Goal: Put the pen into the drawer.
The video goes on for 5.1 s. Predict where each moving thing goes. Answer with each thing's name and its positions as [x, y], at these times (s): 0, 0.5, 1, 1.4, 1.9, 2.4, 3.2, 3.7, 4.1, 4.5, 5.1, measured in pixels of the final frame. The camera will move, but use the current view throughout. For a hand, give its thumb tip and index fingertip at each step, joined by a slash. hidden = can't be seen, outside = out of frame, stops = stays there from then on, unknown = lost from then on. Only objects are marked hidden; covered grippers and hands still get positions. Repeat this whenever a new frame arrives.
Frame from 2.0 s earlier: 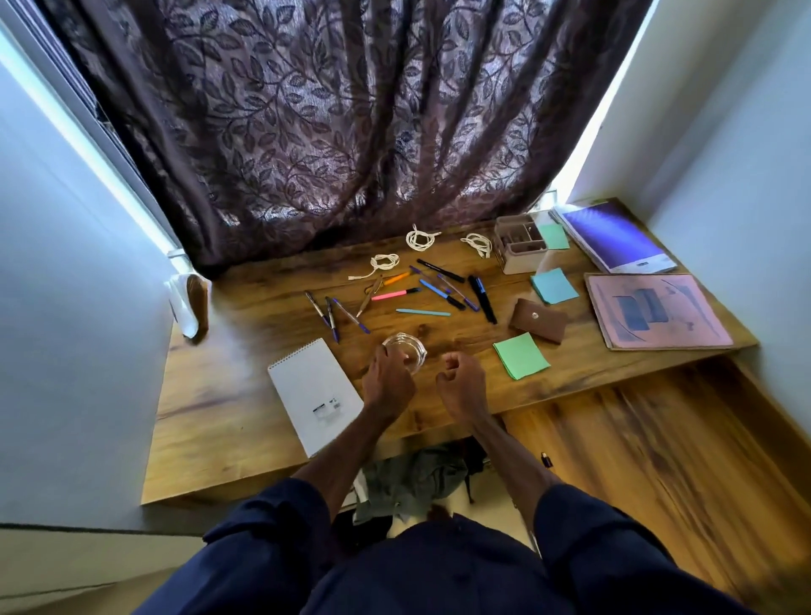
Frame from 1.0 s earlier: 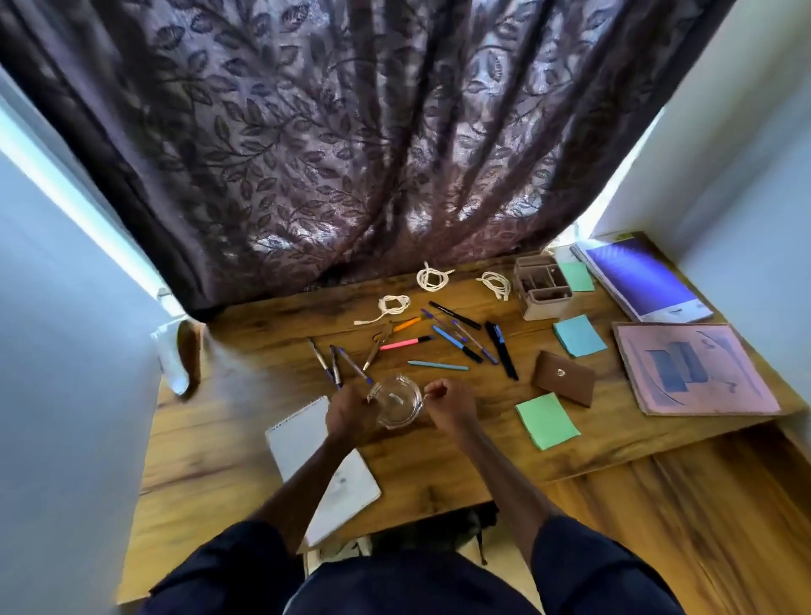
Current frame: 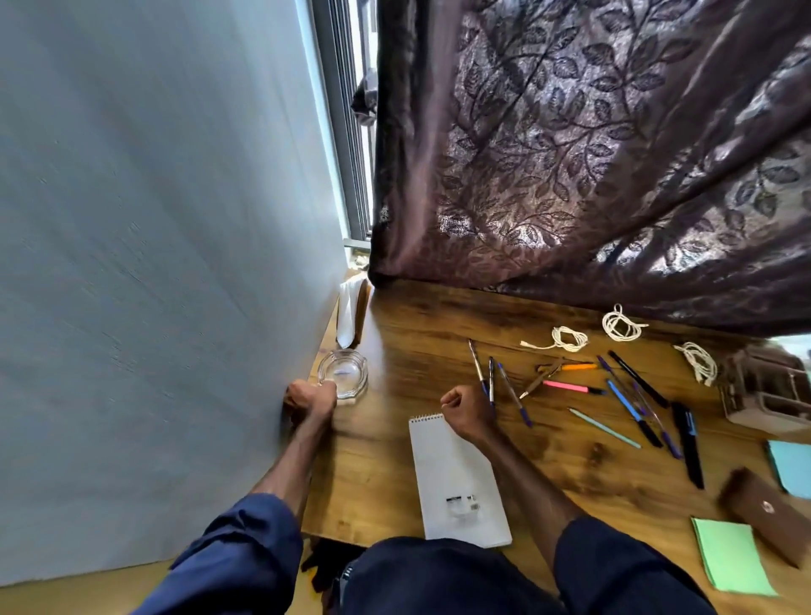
white patterned pen with blue cap: [478, 365] [478, 365] [478, 365] [478, 365] [472, 375] [545, 447] outside outside outside outside outside
white patterned pen with blue cap: [490, 382] [490, 382] [490, 382] [490, 387] [514, 399] [593, 469] outside outside outside outside outside
left hand: [337, 390]/[326, 402] [371, 388]/[366, 411] [470, 377]/[464, 393] [466, 369]/[464, 381] [470, 370]/[477, 359] [497, 375]/[490, 370] outside outside outside outside outside
right hand: [447, 408]/[442, 405] [474, 411]/[468, 407] [515, 406]/[516, 410] [490, 381]/[492, 378] [519, 382]/[515, 379] [547, 409]/[545, 403] outside outside outside outside outside

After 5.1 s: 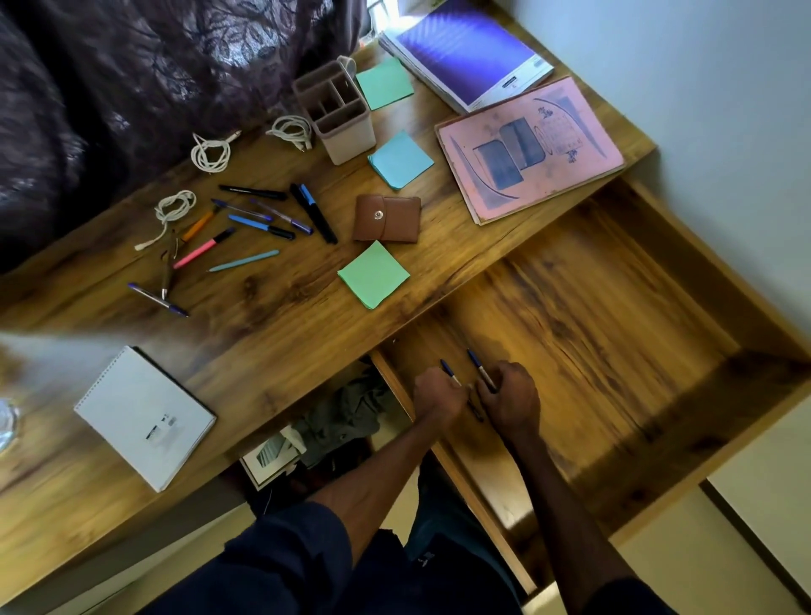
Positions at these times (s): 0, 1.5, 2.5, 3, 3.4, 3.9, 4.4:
white patterned pen with blue cap: [459, 385] hidden hidden hidden hidden hidden [473, 396]
clear pen with purple-blue ends: [158, 299] [158, 299] [158, 299] [156, 298] [168, 301] [286, 264] [436, 318]
slim teal pen: [243, 260] [243, 260] [227, 263] [219, 272] [227, 263] [339, 291] [473, 327]
left hand: [468, 388]/[459, 392] [433, 376]/[434, 375] [161, 302]/[168, 309] [135, 289]/[141, 308] [141, 299]/[159, 313] [280, 260]/[282, 269] [429, 307]/[441, 309]
right hand: [480, 383]/[487, 377] [467, 361]/[472, 355] [234, 265]/[237, 251] [230, 278]/[229, 275] [234, 275]/[242, 272] [340, 288]/[339, 291] [476, 322]/[473, 326]

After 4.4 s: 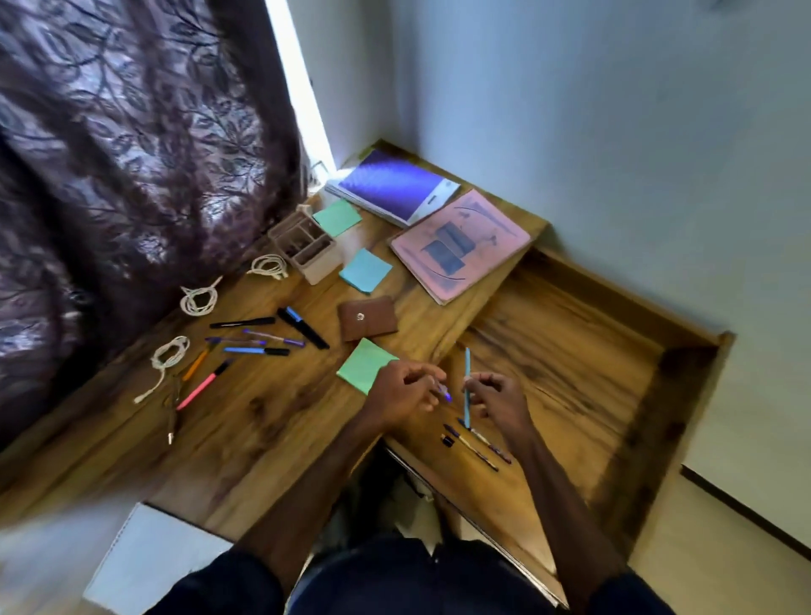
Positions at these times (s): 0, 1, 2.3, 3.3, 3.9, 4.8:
clear pen with purple-blue ends: [437, 388] [487, 422] [484, 427] hidden [497, 434] [497, 434]
slim teal pen: [468, 387] [510, 405] [491, 413] hidden [500, 425] [500, 425]
left hand: [431, 379]/[440, 378] [492, 416]/[492, 427] [494, 422]/[482, 431] [465, 392]/[463, 396] [288, 399]/[287, 402] [224, 407]/[231, 409]
right hand: [468, 383]/[466, 387] [512, 414]/[514, 414] [502, 421]/[499, 421] [479, 387]/[474, 381] [331, 385]/[334, 386] [223, 381]/[220, 376]

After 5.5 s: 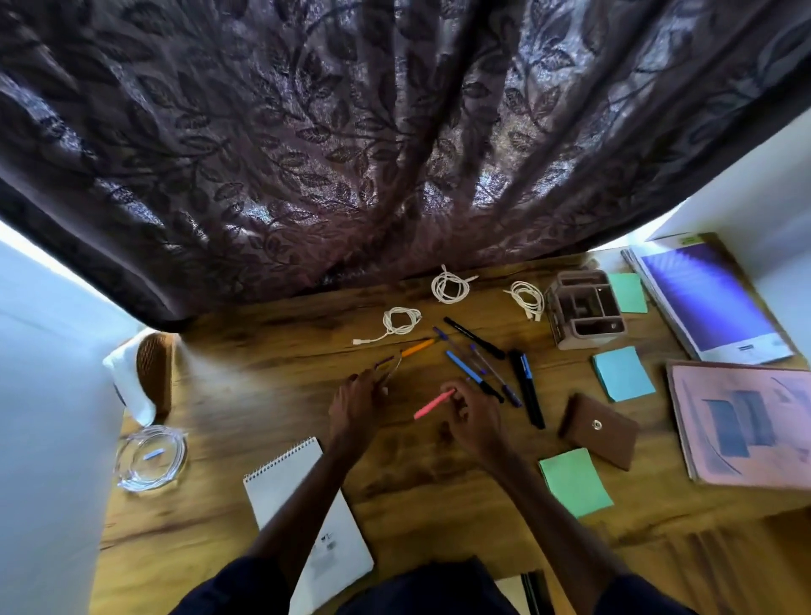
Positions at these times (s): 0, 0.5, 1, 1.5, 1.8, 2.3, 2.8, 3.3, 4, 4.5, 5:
pink pen with black cap: [437, 402] [528, 470] [684, 610] outside outside outside stops
brown pen with silver tip: [385, 377] [505, 451] [672, 600] outside outside outside outside outside outside outside outside
left hand: [381, 388]/[380, 389] [504, 457]/[495, 432] [688, 600]/[679, 588] outside outside outside outside/[684, 613] outside outside/[659, 612] outside/[665, 609] [599, 537]/[604, 538]
right hand: [448, 399]/[443, 390] [537, 458]/[541, 452] [684, 607]/[714, 601] outside outside outside outside outside outside outside [617, 549]/[617, 539]

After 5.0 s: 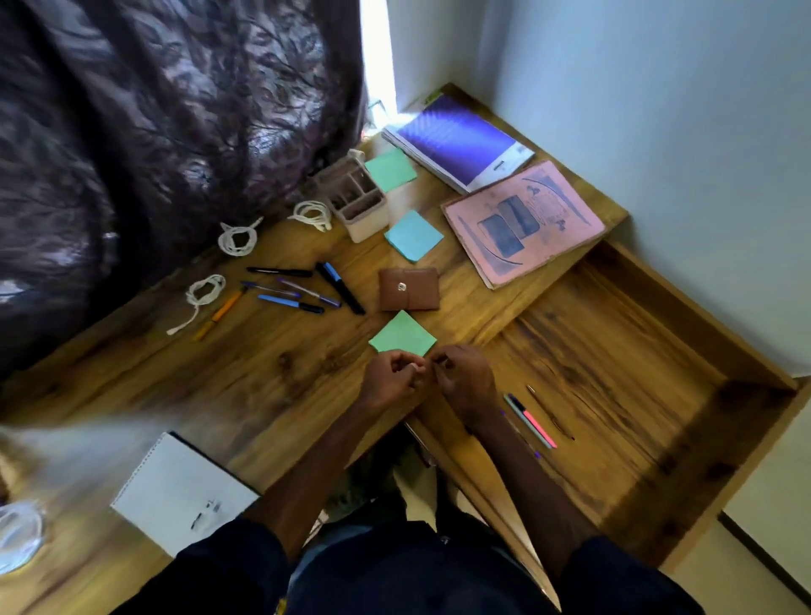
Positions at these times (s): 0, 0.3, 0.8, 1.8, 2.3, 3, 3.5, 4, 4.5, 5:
blue pen with black cap: [290, 303] [290, 303] [290, 303] [350, 301] [519, 373] [574, 477] [573, 511] [544, 513] [539, 507] [536, 507]
clear pen with blue cap: [310, 293] [310, 293] [305, 292] [406, 303] [555, 348] [599, 452] [577, 471] [550, 478] [539, 493] [540, 486]
left hand: [417, 367]/[422, 366] [327, 349]/[334, 347] [265, 326]/[272, 322] [352, 302]/[349, 296] [523, 361]/[513, 358] [578, 467]/[574, 468] [574, 500]/[572, 501] [556, 504]/[539, 505] [548, 505]/[535, 504] [539, 501]/[522, 494]
right hand: [434, 368]/[432, 361] [355, 329]/[354, 327] [311, 298]/[315, 295] [419, 311]/[418, 308] [560, 341]/[553, 349] [610, 444]/[609, 438] [589, 459]/[587, 457] [557, 484]/[557, 475] [556, 500]/[552, 496] [562, 497]/[555, 491]

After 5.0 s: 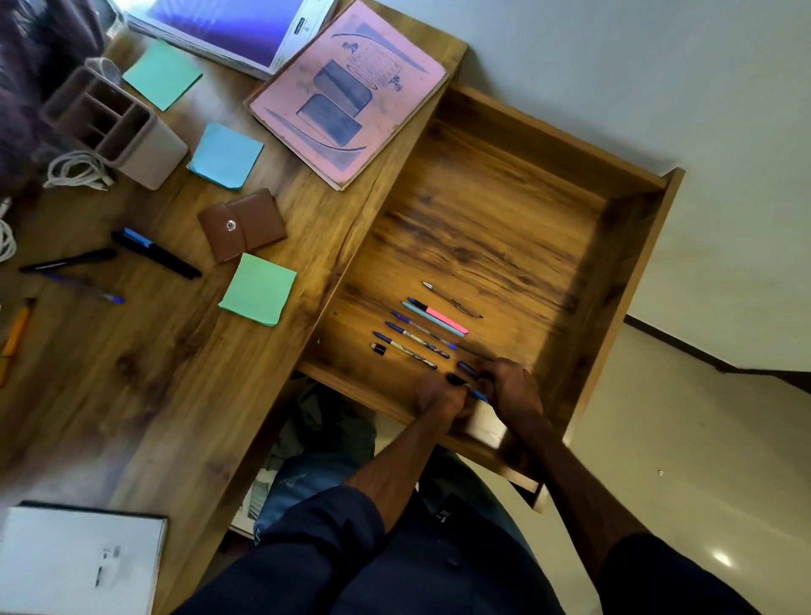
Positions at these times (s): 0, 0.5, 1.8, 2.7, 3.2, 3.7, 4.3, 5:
black marker: [155, 256] [155, 256] [155, 256] [292, 318] [436, 372] [442, 382] [439, 385] [454, 351]
black marker with blue cap: [161, 251] [161, 251] [171, 243] [312, 323] [503, 340] [487, 364] [486, 361] hidden
left hand: [471, 390]/[455, 390] [458, 382]/[452, 382] [120, 329]/[119, 329] [247, 301]/[255, 304] [429, 350]/[438, 356] [437, 362]/[436, 361] [432, 365]/[429, 361] [462, 353]/[450, 348]
right hand: [485, 380]/[478, 377] [473, 368]/[471, 361] [155, 265]/[169, 242] [284, 338]/[290, 337] [505, 360]/[506, 350] [499, 378]/[500, 369] [497, 368]/[496, 367] [471, 375]/[465, 368]

